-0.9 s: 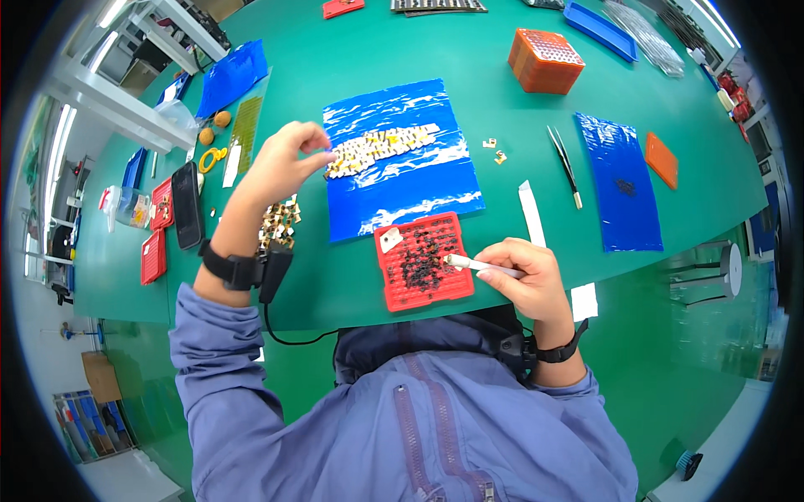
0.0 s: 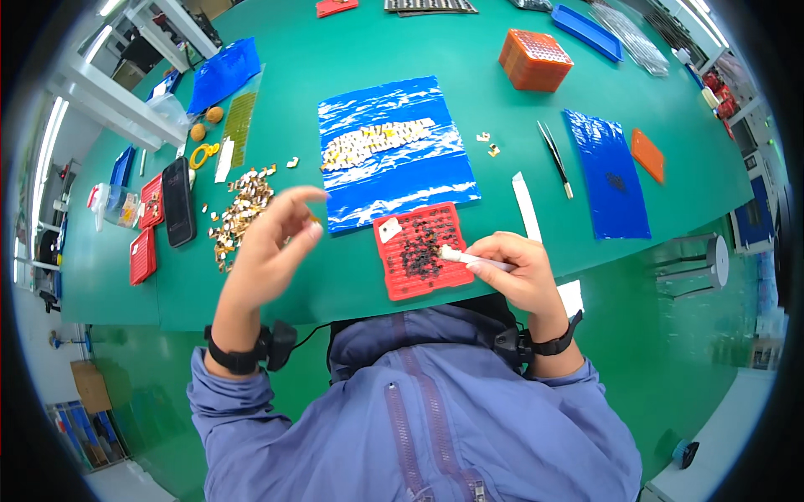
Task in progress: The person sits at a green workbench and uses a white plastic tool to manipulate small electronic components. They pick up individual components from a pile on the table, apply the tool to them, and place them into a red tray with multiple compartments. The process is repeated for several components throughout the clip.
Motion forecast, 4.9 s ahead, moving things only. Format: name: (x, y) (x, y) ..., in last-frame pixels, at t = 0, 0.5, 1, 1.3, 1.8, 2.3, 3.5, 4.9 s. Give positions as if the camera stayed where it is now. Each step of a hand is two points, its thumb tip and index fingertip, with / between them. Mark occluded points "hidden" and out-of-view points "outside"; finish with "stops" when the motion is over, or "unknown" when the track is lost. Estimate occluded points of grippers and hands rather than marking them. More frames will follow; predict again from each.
white plastic tool: (474, 260) (448, 271) (445, 273) (447, 270) (450, 270) (448, 270) (468, 242) (472, 238)
small gold and white electronic component: (438, 251) (414, 271) (412, 276) (413, 273) (413, 273) (415, 272) (357, 163) hidden
left hand: (317, 228)/(317, 215) (405, 268)/(405, 263) (403, 269)/(403, 265) (405, 267)/(405, 265) (404, 268)/(405, 266) (405, 265)/(405, 266) (357, 171)/(349, 171) (290, 199)/(283, 193)
right hand: (470, 268)/(469, 256) (455, 272)/(447, 268) (452, 275)/(450, 268) (455, 272)/(452, 263) (453, 271)/(446, 264) (454, 270)/(449, 262) (466, 250)/(467, 240) (470, 243)/(472, 235)

